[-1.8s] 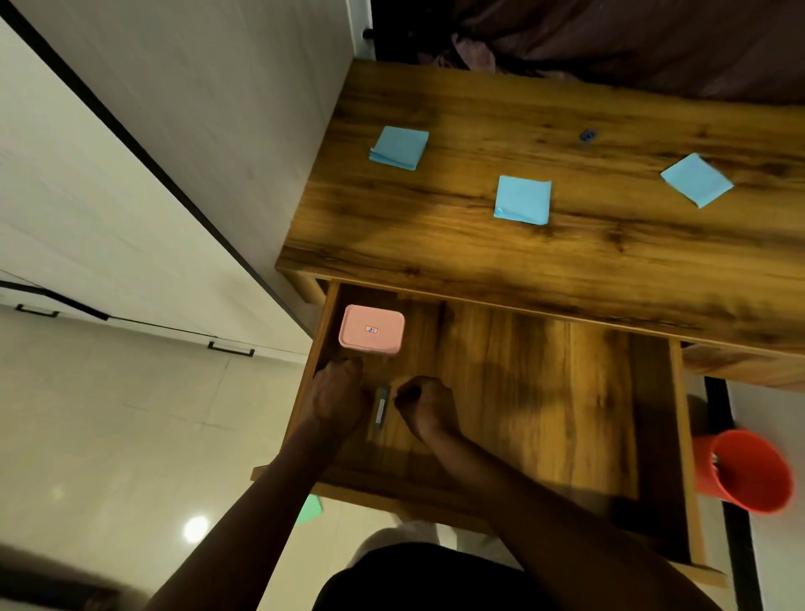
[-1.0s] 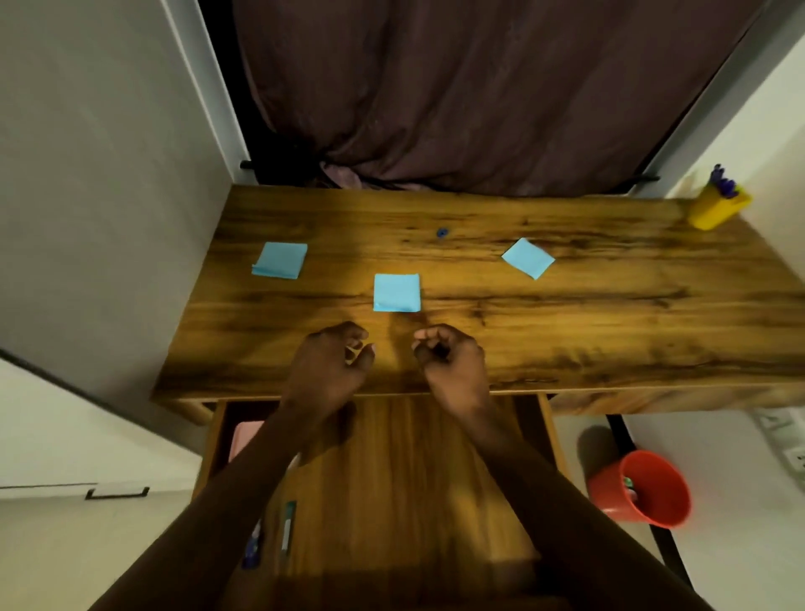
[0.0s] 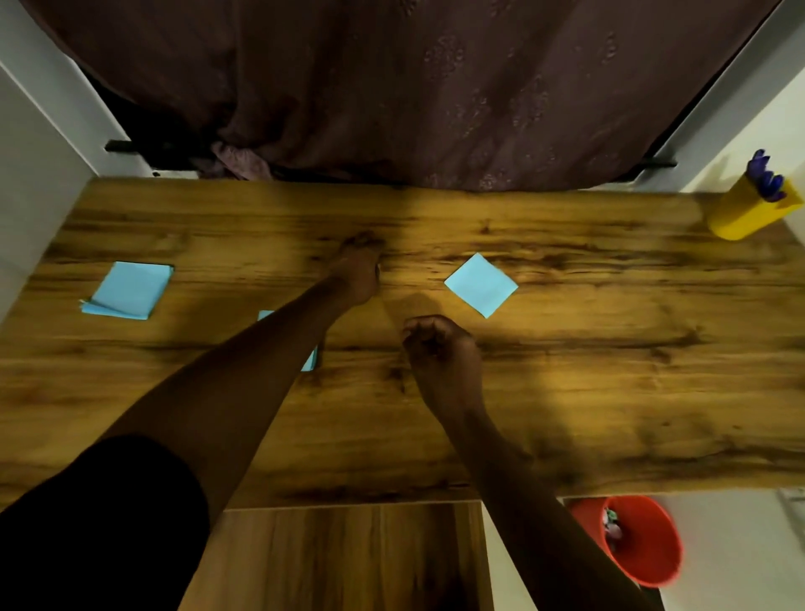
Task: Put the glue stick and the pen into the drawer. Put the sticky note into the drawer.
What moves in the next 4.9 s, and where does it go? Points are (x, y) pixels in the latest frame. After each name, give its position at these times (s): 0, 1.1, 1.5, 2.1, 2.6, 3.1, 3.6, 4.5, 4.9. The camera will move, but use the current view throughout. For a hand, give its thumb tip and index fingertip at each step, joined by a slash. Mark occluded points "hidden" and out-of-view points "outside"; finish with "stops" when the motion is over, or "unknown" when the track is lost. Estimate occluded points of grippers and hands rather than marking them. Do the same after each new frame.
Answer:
blue sticky note pad: (289, 340) (289, 340) (289, 340) (289, 340) (289, 340) (289, 340) (289, 340) (218, 421) (229, 459)
blue sticky note pad: (128, 290) (128, 290) (128, 290) (128, 290) (128, 290) (128, 290) (128, 290) (134, 298) (115, 310)
left hand: (375, 264)/(380, 242) outside outside outside outside (60, 567)/(65, 560) (118, 467)/(124, 456) (156, 307)/(110, 286) (133, 327)/(96, 295)
right hand: (415, 338)/(409, 334) outside outside outside outside (192, 499)/(207, 471) (272, 363)/(286, 298) (210, 415)/(220, 387) (240, 444)/(247, 421)

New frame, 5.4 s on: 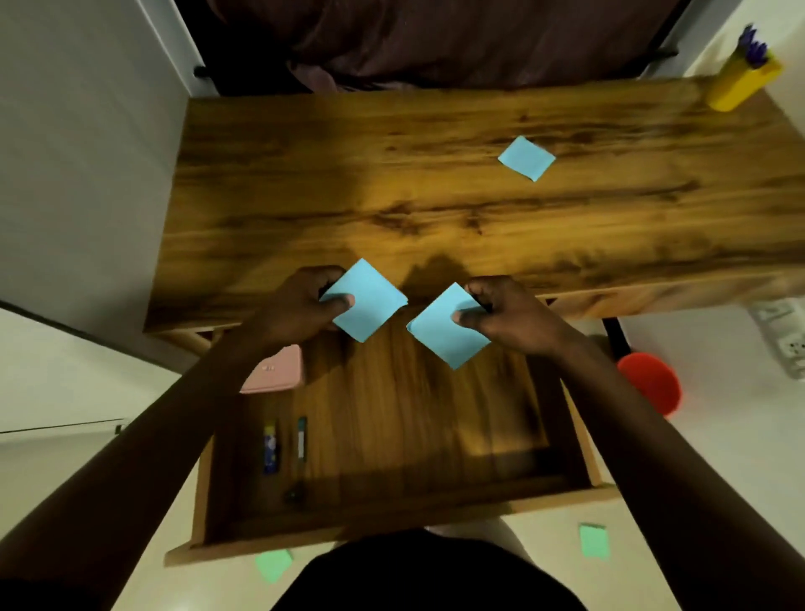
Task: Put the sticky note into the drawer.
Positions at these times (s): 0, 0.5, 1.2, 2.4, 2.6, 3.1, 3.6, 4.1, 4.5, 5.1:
blue sticky note pad: (450, 325) (527, 423) (532, 449) stops
blue sticky note pad: (365, 300) (449, 427) (479, 455) stops
blue sticky note pad: (527, 157) (527, 157) (527, 157) (527, 157) (527, 157) (526, 157) (529, 166) (522, 314) (508, 377) (514, 392)
left hand: (354, 298)/(355, 288) (443, 419)/(445, 405) (479, 454)/(471, 413) (535, 281)/(522, 266) (551, 245)/(536, 226) (548, 227)/(530, 208) (533, 233)/(518, 213) (505, 330)/(490, 296) (484, 372)/(471, 344) (496, 399)/(488, 372)
right hand: (456, 315)/(454, 312) (518, 408)/(502, 393) (520, 421)/(508, 412) (561, 253)/(561, 250) (565, 202)/(566, 189) (530, 171)/(549, 146) (529, 177)/(538, 167) (540, 306)/(531, 298) (515, 369)/(519, 361) (519, 367)/(512, 355)

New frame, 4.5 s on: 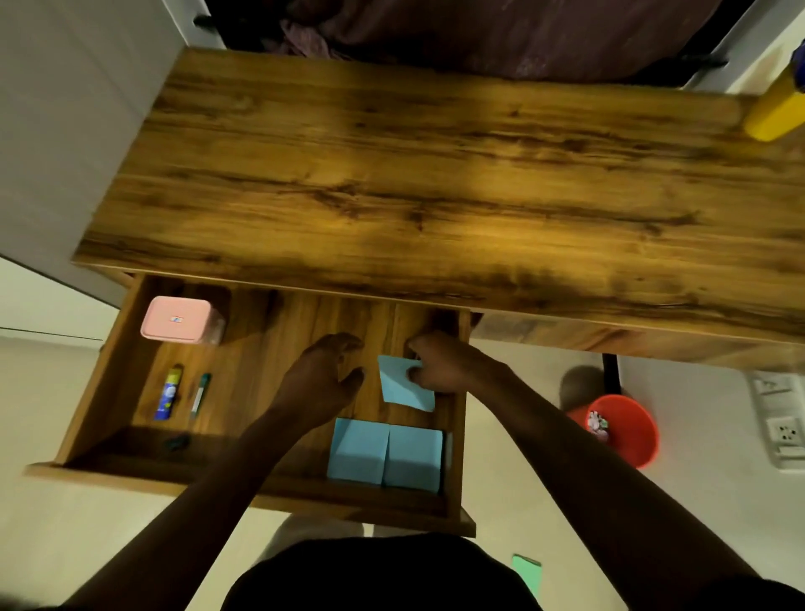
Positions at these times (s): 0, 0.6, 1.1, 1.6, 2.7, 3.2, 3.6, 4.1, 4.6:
blue sticky note pad: (406, 382) (419, 399) stops
left hand: (363, 369)/(362, 338) (385, 401)/(391, 372) (387, 395)/(392, 363) (399, 392)/(411, 358) outside outside outside outside outside
right hand: (408, 374)/(416, 368) (423, 375)/(423, 360) (418, 377)/(418, 367) (451, 405)/(446, 391) outside outside outside outside outside

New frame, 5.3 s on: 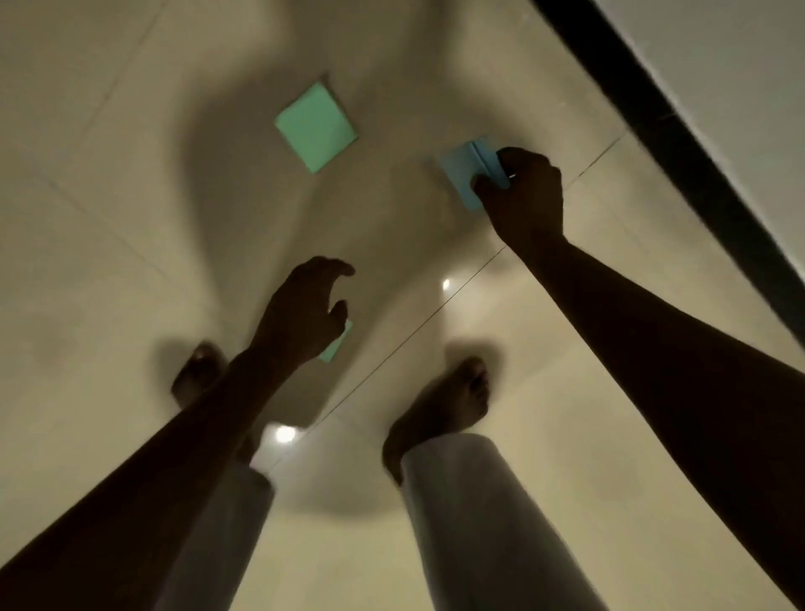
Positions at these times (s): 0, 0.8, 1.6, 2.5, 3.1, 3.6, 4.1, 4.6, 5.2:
blue sticky note pad: (474, 173) (312, 277) hidden hidden hidden hidden hidden hidden hidden
left hand: (345, 306)/(350, 271) (296, 351)/(299, 316) unknown
right hand: (475, 178)/(487, 170) (295, 288)/(311, 275) unknown

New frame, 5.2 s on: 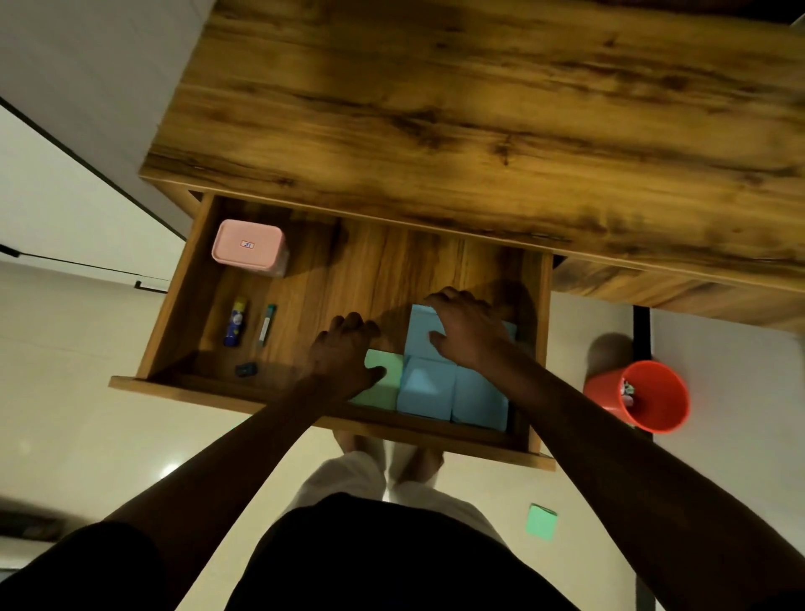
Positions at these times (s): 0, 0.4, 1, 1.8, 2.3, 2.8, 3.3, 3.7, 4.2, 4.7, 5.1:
green sticky note pad: (542, 522) (542, 522) (542, 522) (542, 522) (542, 522) (540, 519) (545, 537) (503, 540) (327, 576) (204, 526) (214, 477)
left hand: (386, 369)/(378, 330) (411, 348)/(408, 322) (551, 558)/(554, 528) outside (570, 567)/(570, 549) (538, 537)/(541, 524) (547, 540)/(546, 525) (483, 554)/(482, 534) (281, 606)/(277, 584) (194, 543)/(186, 527) (214, 483)/(211, 474)
right hand: (429, 333)/(425, 295) (464, 342)/(462, 324) (600, 579)/(604, 552) outside (554, 544)/(576, 542) (531, 525)/(558, 532) (546, 547)/(550, 551) (513, 552)/(516, 544) (336, 587)/(337, 573) (209, 527)/(208, 516) (216, 475)/(216, 468)

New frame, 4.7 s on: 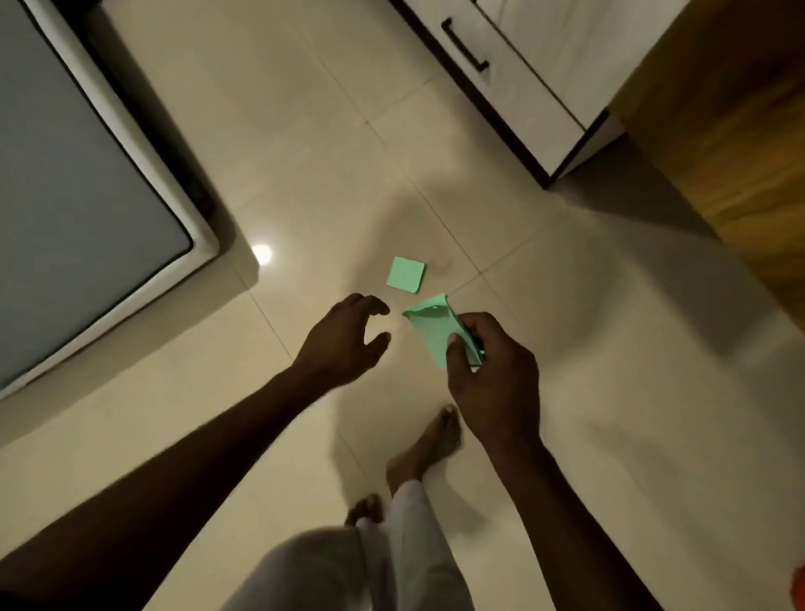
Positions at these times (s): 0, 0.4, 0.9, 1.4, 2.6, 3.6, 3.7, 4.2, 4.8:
green sticky note pad: (440, 330) (424, 284) (421, 266) (420, 267) hidden hidden hidden hidden outside
green sticky note pad: (405, 273) (405, 273) (405, 273) (399, 277) hidden hidden hidden outside outside
left hand: (388, 335)/(386, 310) (388, 289)/(387, 277) (397, 284)/(405, 248) (387, 282)/(386, 277) unknown
right hand: (455, 338)/(459, 324) (433, 284)/(437, 275) (428, 265)/(430, 260) (425, 265)/(430, 260) unknown

